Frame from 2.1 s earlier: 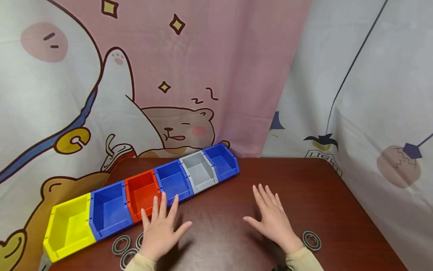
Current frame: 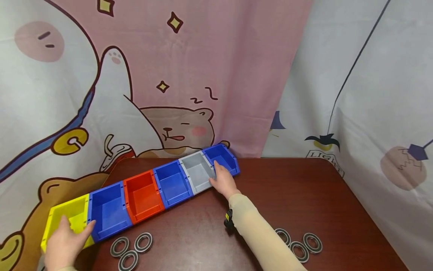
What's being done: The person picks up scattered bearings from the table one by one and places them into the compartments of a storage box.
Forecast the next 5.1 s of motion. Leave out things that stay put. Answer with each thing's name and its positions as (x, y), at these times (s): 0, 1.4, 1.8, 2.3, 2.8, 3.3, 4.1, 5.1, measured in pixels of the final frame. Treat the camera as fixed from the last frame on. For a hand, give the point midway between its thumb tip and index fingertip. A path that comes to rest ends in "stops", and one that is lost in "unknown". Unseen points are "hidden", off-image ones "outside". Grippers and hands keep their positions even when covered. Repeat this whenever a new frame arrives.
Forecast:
row of multicolored storage bins: (159, 190) (165, 189) (187, 183) (222, 182) (231, 185) (227, 189) stops
left hand: (77, 223) (89, 217) (111, 201) (154, 186) (170, 185) (167, 187) (166, 188) (184, 182)
right hand: (214, 171) (225, 170) (250, 169) (291, 179) (299, 186) (293, 190) (291, 191) (289, 191)

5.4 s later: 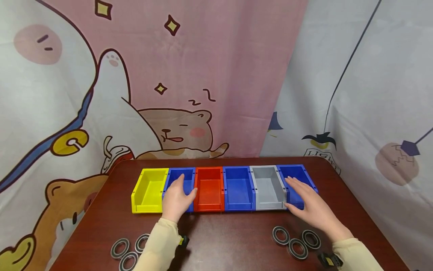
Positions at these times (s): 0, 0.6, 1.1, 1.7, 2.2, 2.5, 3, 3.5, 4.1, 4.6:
metal ball bearing: (311, 239) (311, 239) (311, 239) (311, 239) (311, 239) (310, 239) (310, 235) (305, 205) (292, 184) (290, 186)
right hand: (288, 193) (302, 208) (310, 216) (308, 233) (305, 242) (306, 243) (306, 237) (302, 206) (293, 185) (290, 187)

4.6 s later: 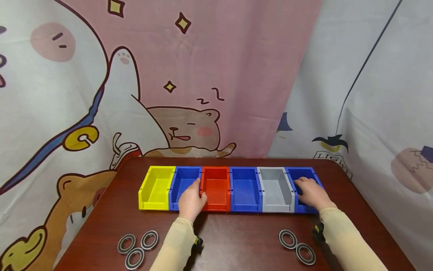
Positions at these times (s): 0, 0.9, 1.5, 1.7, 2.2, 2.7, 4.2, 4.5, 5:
metal ball bearing: (305, 254) (305, 254) (305, 254) (305, 254) (305, 254) (305, 254) (306, 237) (297, 218) (282, 196)
right hand: (299, 190) (300, 191) (310, 195) (312, 200) (306, 222) (299, 248) (301, 240) (294, 219) (281, 196)

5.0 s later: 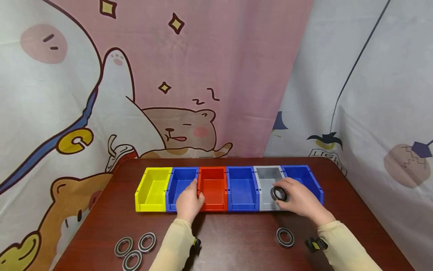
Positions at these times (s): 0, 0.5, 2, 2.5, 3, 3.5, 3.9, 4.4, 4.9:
metal ball bearing: (279, 194) (269, 187) stops
right hand: (278, 195) (270, 188) (267, 192) (269, 191) (275, 195) (283, 207) (285, 219) (281, 232) (281, 243)

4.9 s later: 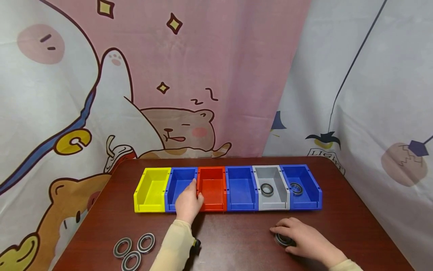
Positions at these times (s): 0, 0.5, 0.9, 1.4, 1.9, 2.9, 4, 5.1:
metal ball bearing: (284, 238) (284, 238) (281, 236) (267, 224) (251, 205) (237, 190) stops
right hand: (280, 242) (280, 241) (278, 239) (263, 226) (248, 207) (235, 192) (238, 192) (263, 181)

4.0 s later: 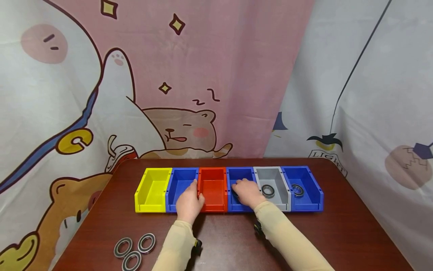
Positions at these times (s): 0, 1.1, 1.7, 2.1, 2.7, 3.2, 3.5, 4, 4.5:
left hand: (201, 188) (201, 187) (201, 188) (201, 188) (201, 188) (201, 188) (201, 191) (200, 199) (180, 210)
right hand: (239, 193) (264, 182) (303, 179) (314, 181) (318, 184) stops

